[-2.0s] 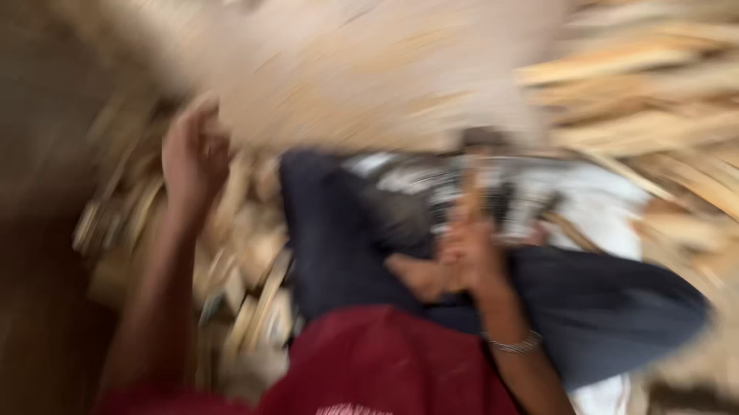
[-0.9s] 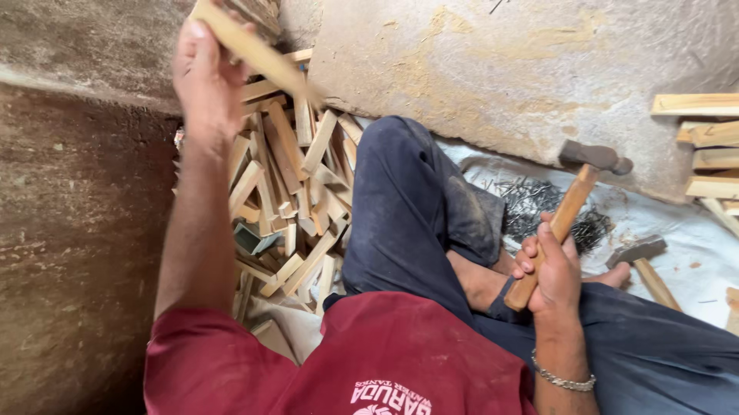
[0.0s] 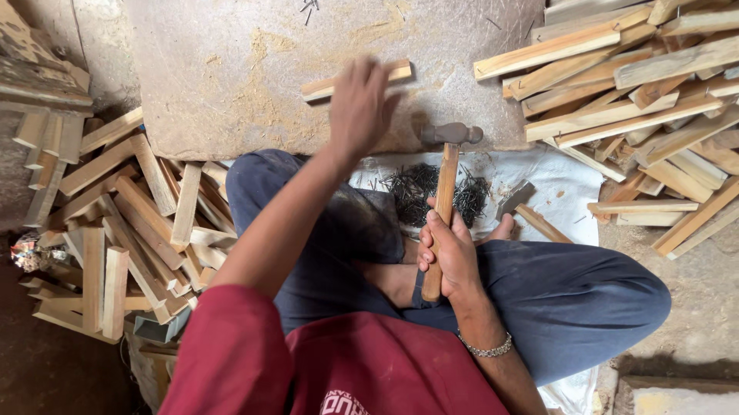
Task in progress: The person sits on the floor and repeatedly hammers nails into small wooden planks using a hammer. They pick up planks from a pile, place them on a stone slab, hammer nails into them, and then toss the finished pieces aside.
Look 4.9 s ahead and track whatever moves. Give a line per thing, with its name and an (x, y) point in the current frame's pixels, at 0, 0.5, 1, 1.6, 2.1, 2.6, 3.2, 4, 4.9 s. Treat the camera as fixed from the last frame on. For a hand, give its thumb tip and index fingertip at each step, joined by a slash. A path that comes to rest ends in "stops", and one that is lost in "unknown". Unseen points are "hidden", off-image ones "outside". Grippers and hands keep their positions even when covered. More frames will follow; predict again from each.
ball-peen hammer with wooden handle: (446, 193) (457, 169) (451, 142) (462, 176) (459, 180) (451, 154) (447, 100) (450, 181) (450, 180)
short two-tone wooden plank: (357, 81) (345, 83) (345, 83) (345, 83) (341, 85) (340, 85) (340, 82) (347, 82) (353, 81)
left hand: (395, 93)/(389, 78) (424, 202)/(428, 197) (428, 195)/(429, 189) (385, 86)/(393, 86) (383, 66)/(390, 64) (398, 73)/(394, 50) (396, 75)/(368, 25) (402, 69)/(411, 38) (415, 203)/(414, 189)
right hand: (432, 214)/(429, 203) (432, 191)/(444, 191) (432, 176)/(446, 158) (441, 202)/(447, 197) (439, 206)/(442, 197) (434, 186)/(446, 168) (429, 153)/(456, 119) (432, 209)/(443, 200) (431, 208)/(440, 201)

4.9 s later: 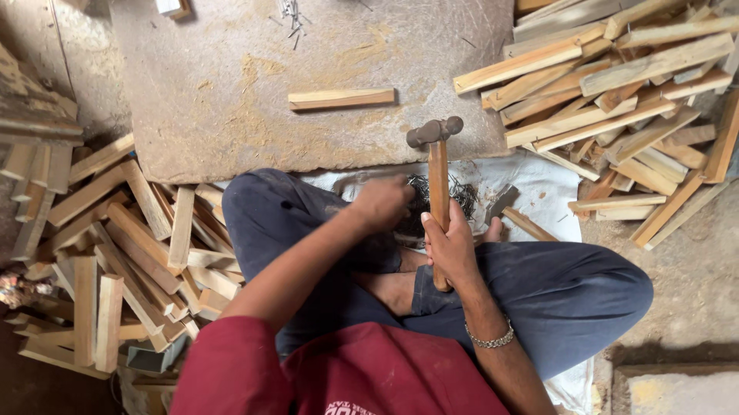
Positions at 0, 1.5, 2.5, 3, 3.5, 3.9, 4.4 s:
ball-peen hammer with wooden handle: (439, 188) (441, 191) (442, 157) (439, 105) (433, 147) (429, 198) (426, 215)
short two-tone wooden plank: (342, 99) (336, 99) (337, 99) (338, 96) (340, 96) (344, 100) (700, 82)
left hand: (406, 212)/(404, 199) (378, 86)/(379, 75) (391, 91)/(377, 58) (389, 91)/(360, 43) (373, 95)/(356, 40) (332, 106)/(340, 67) (676, 96)/(696, 3)
right hand: (423, 216)/(431, 209) (428, 219)/(432, 215) (430, 196)/(446, 172) (429, 154)/(453, 123) (421, 185)/(439, 163) (417, 221)/(416, 213) (413, 216)/(410, 214)

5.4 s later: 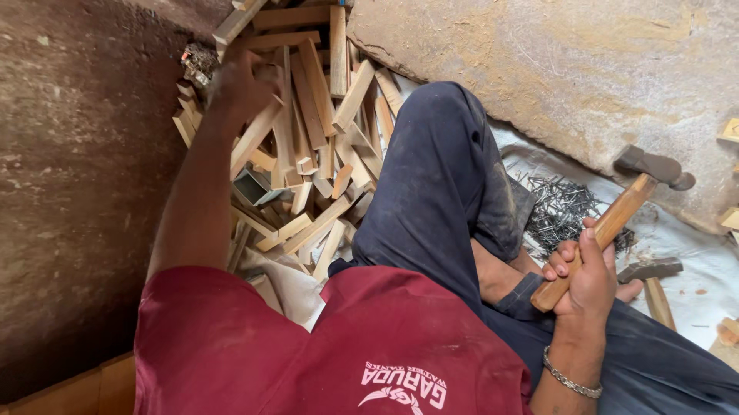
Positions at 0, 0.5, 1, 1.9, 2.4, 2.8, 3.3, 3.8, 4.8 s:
ball-peen hammer with wooden handle: (612, 219) (613, 218) (598, 222) (603, 226) (633, 168) (622, 227) (619, 229) (613, 229) (612, 230)
short orange-brown wooden plank: hidden hidden (556, 32) (584, 79) (584, 79) (584, 79) (584, 79) (584, 79) (558, 74)
left hand: (271, 82)/(255, 66) (231, 99)/(232, 85) (539, 42)/(554, 19) (530, 217)/(538, 207) (535, 215)/(531, 214) (541, 210)/(540, 205) (550, 197)/(558, 192) (581, 131)/(588, 128) (611, 87)/(614, 86)
right hand: (592, 231)/(588, 221) (590, 231)/(585, 221) (581, 236)/(576, 223) (580, 238)/(583, 220) (591, 186)/(608, 182) (592, 241)/(595, 230) (592, 242)/(591, 226) (584, 241)/(586, 225) (583, 244)/(583, 228)

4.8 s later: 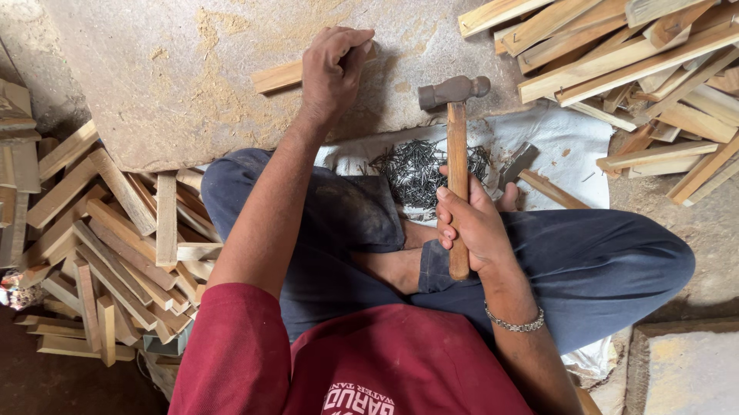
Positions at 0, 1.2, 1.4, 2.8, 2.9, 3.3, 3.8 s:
ball-peen hammer with wooden handle: (457, 159) (420, 92) (430, 106) (453, 154) (453, 153) (453, 141) (435, 122)
short orange-brown wooden plank: (307, 70) (312, 65) (314, 65) (321, 62) stops
left hand: (366, 41)/(368, 38) (361, 53)/outside (361, 52)/outside (411, 176)/(410, 154) (408, 168)/(410, 163) (412, 169)/(414, 161) (406, 138)/(409, 122)
right hand: (442, 190)/(439, 171) (405, 135)/(425, 106) (416, 155)/(435, 137) (432, 180)/(440, 185) (432, 181)/(439, 185) (433, 170)/(443, 170) (420, 154)/(436, 133)

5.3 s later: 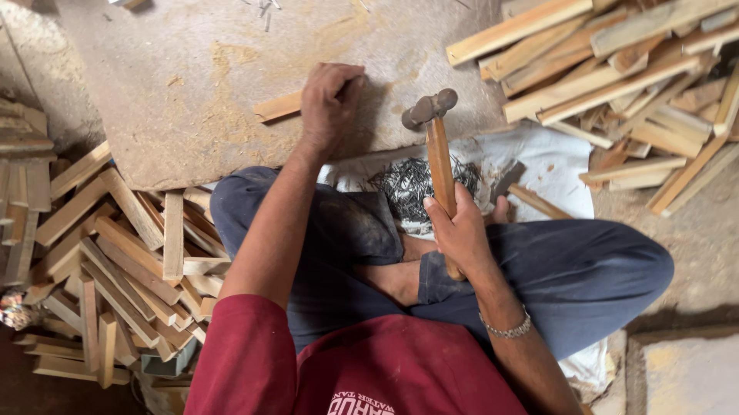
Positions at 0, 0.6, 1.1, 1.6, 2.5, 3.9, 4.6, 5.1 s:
ball-peen hammer with wooden handle: (440, 167) (407, 109) (405, 121) (430, 182) (444, 170) (441, 177) (443, 153) (444, 157)
short orange-brown wooden plank: (304, 101) (311, 99) (314, 97) (318, 93) hidden hidden hidden hidden
short pale and orange wooden plank: (132, 209) (132, 209) (132, 209) (132, 209) (132, 209) (343, 103) (325, 97) (325, 97)
left hand: (361, 76)/(359, 73) (364, 81)/(332, 32) (346, 86)/(323, 32) (310, 102)/(303, 52) (220, 154)/(223, 136) (326, 99)/(343, 84) (426, 188)/(427, 180) (425, 185)/(429, 177)
right hand: (426, 200)/(435, 204) (404, 153)/(427, 122) (400, 159)/(417, 144) (421, 203)/(416, 197) (435, 187)/(428, 181) (433, 196)/(425, 190) (425, 179)/(435, 180) (428, 184)/(436, 182)

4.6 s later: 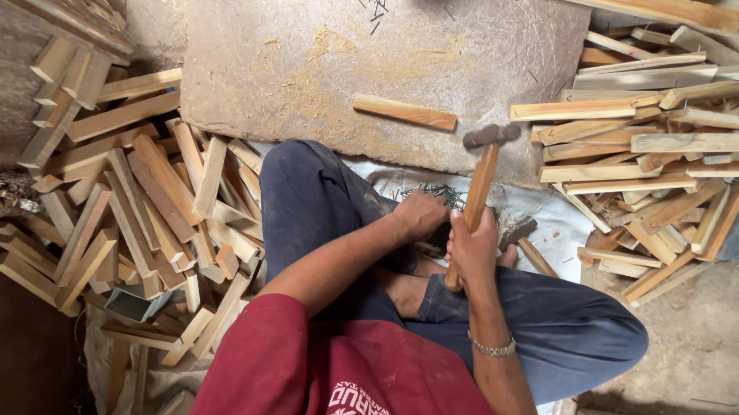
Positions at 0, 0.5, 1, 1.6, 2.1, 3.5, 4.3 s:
ball-peen hammer with wooden handle: (477, 194) (476, 198) (477, 203) (473, 203) (473, 205) (497, 149) (474, 204)
short pale and orange wooden plank: (404, 112) (404, 112) (404, 112) (387, 112) (388, 112) stops
left hand: (438, 222)/(440, 216) (438, 220)/(443, 214) (434, 184)/(434, 170) (430, 108)/(431, 105) (432, 114)/(433, 109) (437, 118)/(434, 67) (422, 110)/(451, 78)
right hand: (454, 211)/(461, 215) (455, 216)/(461, 217) (458, 222)/(458, 217) (452, 224)/(452, 218) (454, 225)/(453, 216) (476, 192)/(501, 172) (452, 225)/(457, 230)

